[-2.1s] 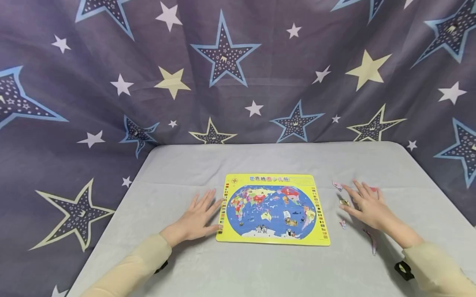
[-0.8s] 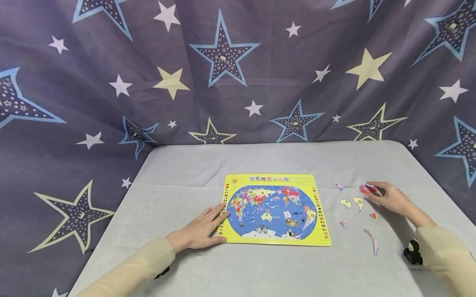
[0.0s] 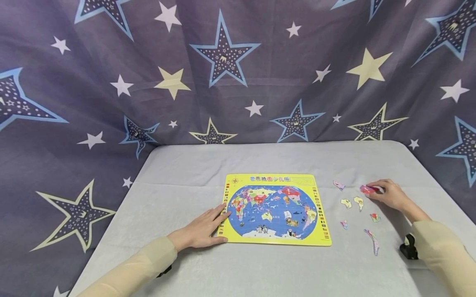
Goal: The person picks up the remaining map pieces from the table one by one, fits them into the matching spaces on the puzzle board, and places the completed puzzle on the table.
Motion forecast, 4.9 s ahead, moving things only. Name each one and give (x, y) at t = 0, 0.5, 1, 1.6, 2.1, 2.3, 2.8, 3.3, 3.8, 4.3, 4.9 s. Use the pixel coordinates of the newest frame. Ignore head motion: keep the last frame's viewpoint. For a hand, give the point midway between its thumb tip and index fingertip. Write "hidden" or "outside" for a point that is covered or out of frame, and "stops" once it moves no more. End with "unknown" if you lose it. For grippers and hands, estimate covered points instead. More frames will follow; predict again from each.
pink-red map puzzle piece: (368, 190) (370, 188) (370, 187) (370, 180) (359, 178) (353, 178) (331, 180) (313, 180) (302, 182) (294, 186) (291, 188)
right hand: (362, 190) (364, 190) (368, 184) (368, 176) (358, 174) (352, 174) (331, 176) (311, 177) (300, 179) (293, 182) (288, 184)

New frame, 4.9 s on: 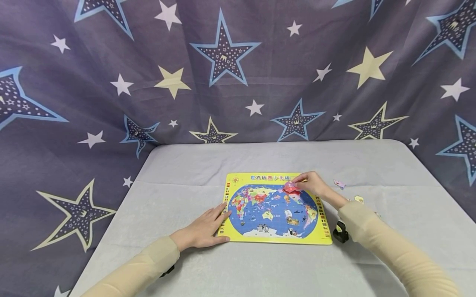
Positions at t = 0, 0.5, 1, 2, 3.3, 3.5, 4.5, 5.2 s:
right hand: (288, 183) (287, 185) (285, 186) (285, 189) (299, 186) (304, 185) (326, 181) (334, 183)

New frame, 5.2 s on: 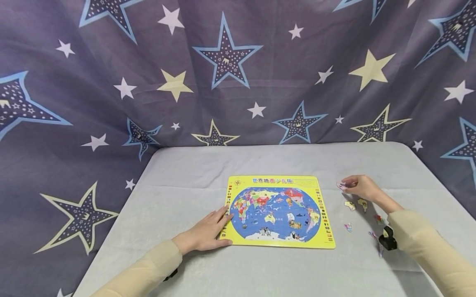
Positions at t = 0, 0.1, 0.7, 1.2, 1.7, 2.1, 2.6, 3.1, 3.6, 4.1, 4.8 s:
lilac map puzzle piece: (343, 186) (343, 186) (343, 186) (342, 187) (339, 188) (337, 186) (332, 184) (323, 186) (311, 189) (302, 194) (298, 197)
right hand: (336, 186) (337, 187) (337, 188) (337, 188) (336, 187) (334, 184) (328, 182) (318, 184) (308, 188) (299, 191) (295, 195)

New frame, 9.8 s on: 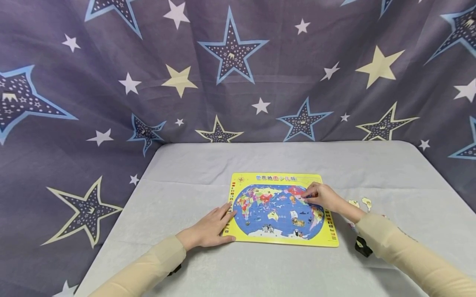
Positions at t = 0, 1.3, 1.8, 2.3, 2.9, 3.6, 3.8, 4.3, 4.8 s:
right hand: (298, 198) (328, 193) (339, 195) (344, 197) (348, 200) (349, 202) stops

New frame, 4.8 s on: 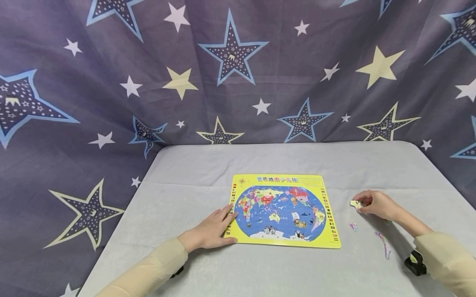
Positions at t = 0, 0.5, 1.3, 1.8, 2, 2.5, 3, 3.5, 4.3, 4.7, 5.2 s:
yellow Australia puzzle piece: (356, 204) (357, 205) (351, 201) (341, 202) (336, 203) (329, 202) (315, 201) (301, 202) (285, 206) (279, 210) (276, 214)
right hand: (349, 205) (352, 202) (347, 197) (336, 198) (331, 198) (324, 198) (311, 197) (298, 197) (281, 201) (275, 205) (271, 209)

